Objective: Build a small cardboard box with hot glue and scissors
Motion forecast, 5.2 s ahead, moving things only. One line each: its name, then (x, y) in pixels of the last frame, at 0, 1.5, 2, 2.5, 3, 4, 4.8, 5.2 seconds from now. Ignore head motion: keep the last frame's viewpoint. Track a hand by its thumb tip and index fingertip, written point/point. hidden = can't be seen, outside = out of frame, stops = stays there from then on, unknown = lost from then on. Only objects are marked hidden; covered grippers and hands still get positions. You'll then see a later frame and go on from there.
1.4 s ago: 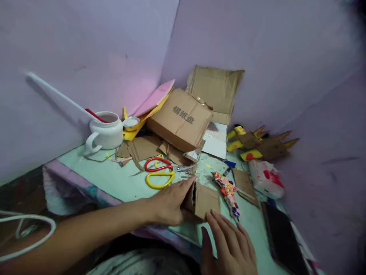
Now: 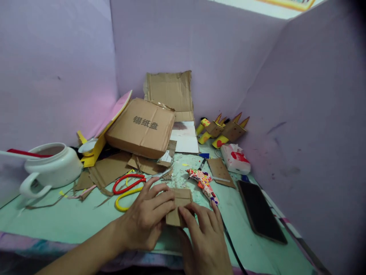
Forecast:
small cardboard box: (178, 207) (179, 207) (179, 207) (181, 210) (188, 209) (180, 218) (190, 216) (186, 207)
left hand: (161, 218)/(177, 210) (178, 192)/(179, 196) (156, 216)/(176, 181) (167, 225)/(176, 195) (168, 218)/(178, 183) (168, 216)/(179, 194) (176, 213)/(181, 185) (171, 210)/(176, 190)
right hand: (185, 225)/(179, 210) (183, 215)/(178, 202) (181, 225)/(181, 205) (194, 210)/(196, 183) (193, 207)/(196, 182) (180, 219)/(189, 191) (195, 204)/(193, 189) (194, 193)/(193, 186)

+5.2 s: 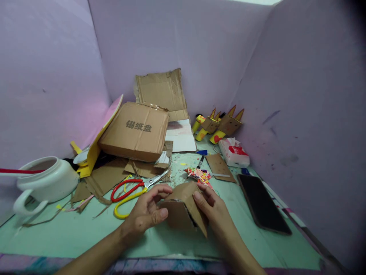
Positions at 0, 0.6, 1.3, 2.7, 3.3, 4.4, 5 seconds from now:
small cardboard box: (184, 209) (182, 201) (179, 211) (176, 204) (180, 202) (171, 193) (169, 189)
colorful patterned hot glue gun: (201, 177) (201, 177) (201, 177) (201, 177) (201, 177) (201, 179) (213, 214)
left hand: (167, 214)/(173, 192) (171, 207)/(170, 187) (179, 227)/(170, 188) (173, 220)/(178, 189) (176, 215)/(177, 187) (170, 201)/(162, 176) (172, 202)/(163, 176)
right hand: (191, 194)/(191, 185) (177, 220)/(187, 194) (171, 232)/(191, 184) (186, 214)/(192, 180) (182, 214)/(183, 192) (202, 190)/(204, 192) (211, 228)/(206, 218)

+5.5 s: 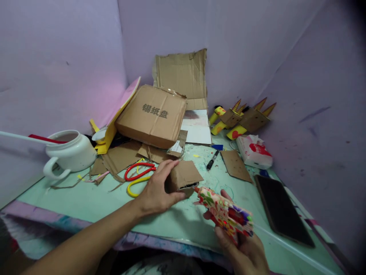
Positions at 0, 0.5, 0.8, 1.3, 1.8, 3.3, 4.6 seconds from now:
colorful patterned hot glue gun: (226, 213) (217, 217) (212, 216) (210, 215) (211, 215) (223, 213) (238, 189)
right hand: (216, 226)/(208, 208) (210, 227)/(212, 194) (206, 227)/(210, 193) (205, 225)/(209, 194) (204, 225)/(207, 195) (214, 225)/(211, 205) (229, 188)/(228, 188)

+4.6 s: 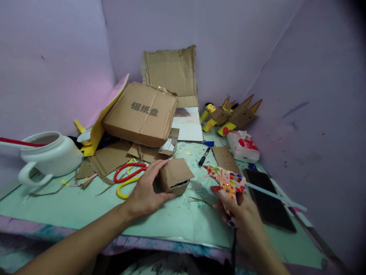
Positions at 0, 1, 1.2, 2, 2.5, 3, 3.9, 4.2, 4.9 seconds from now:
small cardboard box: (176, 176) (179, 177) (185, 181) (185, 182) (186, 182) (185, 181) (182, 179) stops
colorful patterned hot glue gun: (228, 184) (208, 163) stops
left hand: (173, 194)/(168, 162) (177, 196)/(170, 161) (183, 200)/(174, 162) (182, 200)/(173, 162) (183, 201)/(173, 162) (181, 196)/(171, 159) (176, 194)/(170, 157) (179, 197)/(167, 158) (176, 183)/(166, 159)
right hand: (219, 184)/(218, 183) (195, 178)/(205, 153) (183, 194)/(195, 159) (182, 191)/(194, 163) (182, 191)/(194, 161) (185, 195)/(196, 162) (193, 193)/(203, 172) (197, 189)/(205, 174) (184, 202)/(201, 174)

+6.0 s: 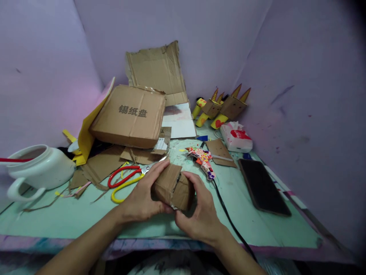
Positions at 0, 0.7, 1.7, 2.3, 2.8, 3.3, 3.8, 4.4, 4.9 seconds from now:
small cardboard box: (173, 188) (180, 192) (183, 177) (182, 177) (182, 179) (182, 181) (180, 173) (181, 179) (183, 178)
left hand: (175, 209)/(169, 163) (178, 208)/(183, 169) (175, 192)/(180, 165) (174, 191)/(182, 167) (173, 195)/(182, 168) (173, 197)/(183, 170) (168, 174)/(169, 156) (171, 186)/(174, 160) (174, 188)/(176, 160)
right hand: (180, 207)/(183, 175) (189, 212)/(185, 176) (188, 198)/(193, 167) (190, 199)/(195, 167) (189, 200)/(188, 171) (191, 203)/(191, 185) (183, 187)/(186, 174) (181, 186)/(190, 185) (183, 187)/(190, 187)

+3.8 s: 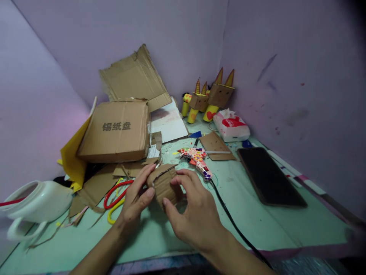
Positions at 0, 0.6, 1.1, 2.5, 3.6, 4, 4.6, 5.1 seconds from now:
small cardboard box: (166, 184) (167, 191) (169, 189) (166, 199) (162, 204) stops
left hand: (153, 188)/(155, 167) (158, 201)/(157, 171) (161, 202)/(159, 171) (156, 201)/(164, 191) (156, 207)/(160, 185) (167, 206)/(160, 188) (167, 205)/(160, 187) (154, 209)/(161, 185)
right hand: (169, 200)/(170, 185) (167, 198)/(177, 195) (169, 200)/(176, 199) (176, 204)/(182, 188) (178, 206)/(178, 207) stops

